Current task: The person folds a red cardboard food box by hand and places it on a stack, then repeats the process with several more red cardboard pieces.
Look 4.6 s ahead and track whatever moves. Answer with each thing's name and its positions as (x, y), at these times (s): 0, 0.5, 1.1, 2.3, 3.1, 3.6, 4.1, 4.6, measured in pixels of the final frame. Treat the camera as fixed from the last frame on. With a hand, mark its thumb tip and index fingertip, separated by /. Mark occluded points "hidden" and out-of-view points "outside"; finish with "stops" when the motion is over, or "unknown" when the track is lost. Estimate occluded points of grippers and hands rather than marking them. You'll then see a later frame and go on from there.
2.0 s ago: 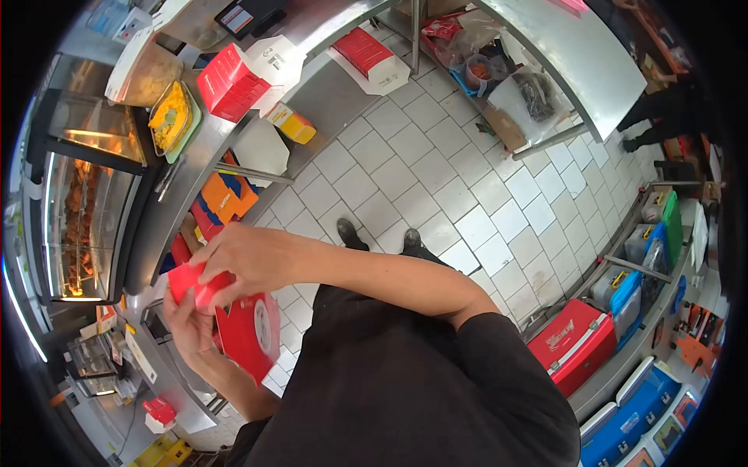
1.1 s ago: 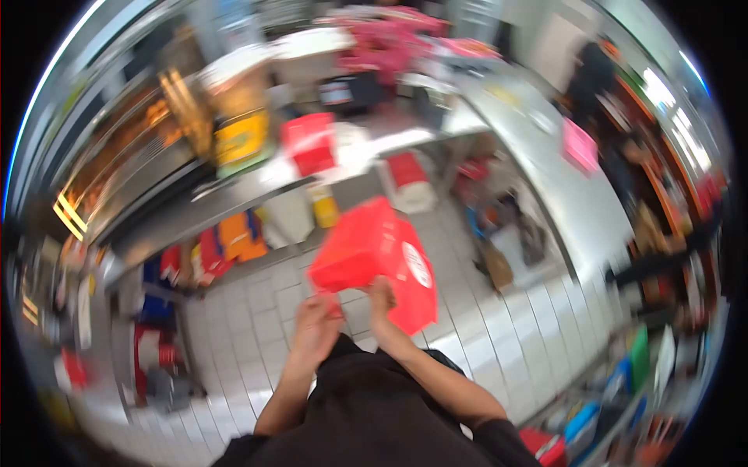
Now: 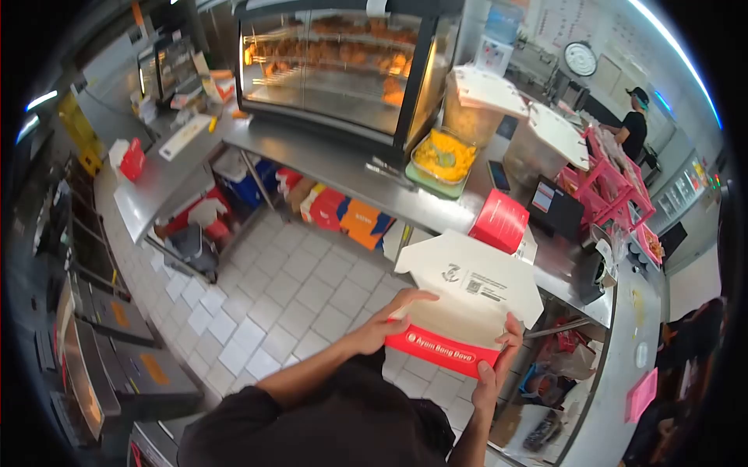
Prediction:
red cardboard food box: (458, 315) (550, 284) (517, 245) (517, 248) (508, 242) (509, 246) (517, 237) (516, 236)
left hand: (412, 319)/(435, 302) (522, 246)/(534, 212) (511, 247)/(521, 219) (513, 248)/(518, 241) (520, 220)/(527, 211) (516, 210)/(513, 200) (516, 222)/(518, 201) (510, 240)/(516, 215)
right hand: (480, 361)/(495, 336) (540, 294)/(544, 298) (514, 260)/(520, 242) (508, 262)/(514, 252) (504, 264)/(504, 256) (527, 231)/(527, 227) (512, 243)/(533, 233) (511, 250)/(519, 234)

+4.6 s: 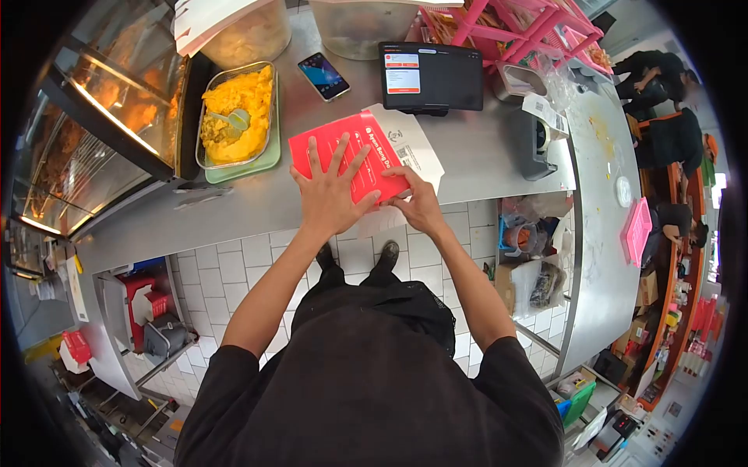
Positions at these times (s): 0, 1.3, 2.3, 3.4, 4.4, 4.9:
red cardboard food box: (390, 154) (390, 157) (392, 170) (390, 151) stops
red cardboard food box: outside outside outside outside hidden (325, 67)
right hand: (387, 202)/(387, 173) (384, 200)/(383, 187) (391, 215)/(387, 204) (487, 244)/(490, 237) (474, 244)/(549, 213) (374, 260)/(320, 232)

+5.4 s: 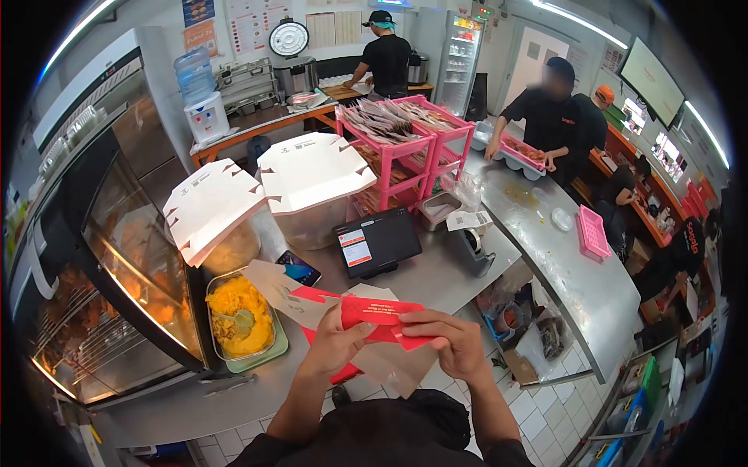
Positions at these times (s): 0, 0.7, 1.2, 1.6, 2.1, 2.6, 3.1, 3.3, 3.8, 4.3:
red cardboard food box: (368, 321) (461, 281) (433, 282) (410, 355) (390, 280) (394, 318) (385, 303) (400, 290) (428, 286) (470, 328)
left hand: (373, 326)/(374, 302) (382, 323)/(389, 303) (403, 329)/(399, 316) (351, 317)/(377, 308) (368, 299)/(367, 288) (394, 326)/(392, 309) (375, 304)/(374, 291) (382, 305)/(382, 293) (404, 317)/(405, 321) (434, 369)/(439, 333)
right hand: (417, 348)/(405, 324) (479, 333)/(467, 323) (435, 340)/(427, 320) (447, 319)/(455, 303) (396, 366)/(408, 354) (415, 352)/(424, 304) (474, 340)/(464, 327) (416, 351)/(417, 335) (441, 319)/(434, 308) (445, 327)/(442, 331)

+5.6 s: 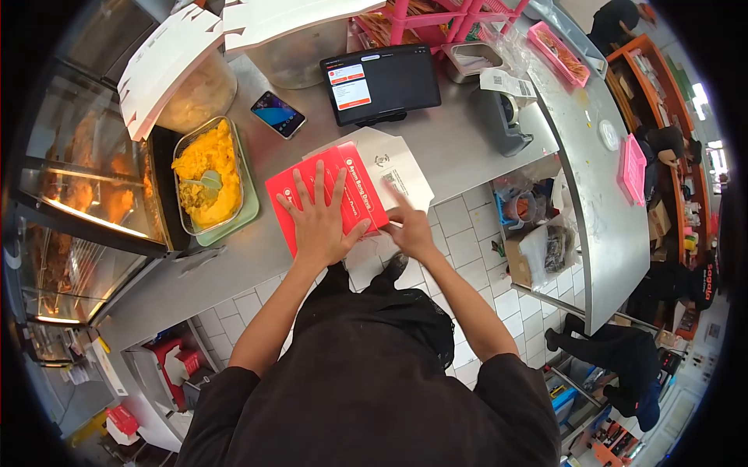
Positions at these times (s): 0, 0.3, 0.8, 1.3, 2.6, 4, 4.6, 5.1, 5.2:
red cardboard food box: (298, 16) (298, 16) (298, 16) (298, 16) (534, 102) (426, 236) (565, 274) (540, 233) (536, 237)
right hand: (384, 221)/(380, 197) (393, 236)/(380, 229) (353, 155)/(343, 131) (426, 183)/(428, 162) (462, 323)/(539, 278) (467, 349)/(490, 330) (525, 354)/(526, 329) (491, 328)/(479, 304) (463, 321)/(466, 295)

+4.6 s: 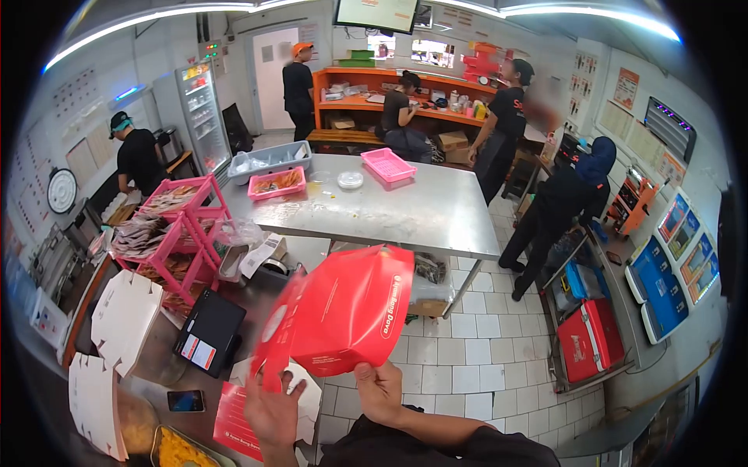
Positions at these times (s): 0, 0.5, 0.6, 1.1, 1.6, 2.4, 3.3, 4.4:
red cardboard food box: (339, 309) (306, 317) (311, 319) (269, 335) (284, 346) (276, 366) (299, 334) (285, 355)
left hand: (269, 380)/(273, 364) (289, 383)/(292, 367) (276, 385)/(293, 363) (317, 398)/(302, 370) (254, 369)/(241, 349) (272, 369)/(263, 351) (281, 383)/(280, 383) (274, 400)/(232, 392)
right hand: (358, 366)/(348, 357) (328, 380)/(312, 379) (319, 394)/(309, 383) (331, 361)/(333, 348) (311, 421)/(292, 396) (308, 388)/(291, 364) (323, 372)/(315, 379) (305, 371)/(304, 361)

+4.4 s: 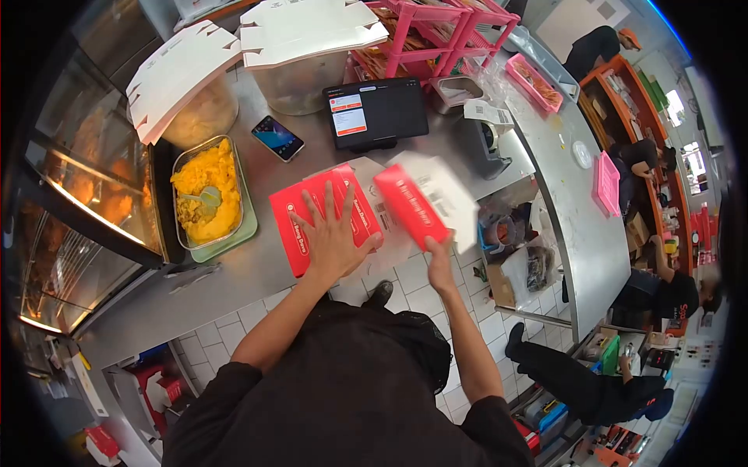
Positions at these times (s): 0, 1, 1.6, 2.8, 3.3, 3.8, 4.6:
red cardboard food box: (423, 205) (379, 203) (376, 204) (384, 213) stops
red cardboard food box: (311, 26) (311, 26) (311, 26) (316, 21) (317, 16) outside (459, 306)
right hand: (427, 239)/(431, 229) (380, 239)/(377, 213) (363, 170)/(356, 153) (457, 251)/(457, 241) (469, 316)/(469, 310) (456, 317)/(486, 287) (404, 389)/(390, 386)

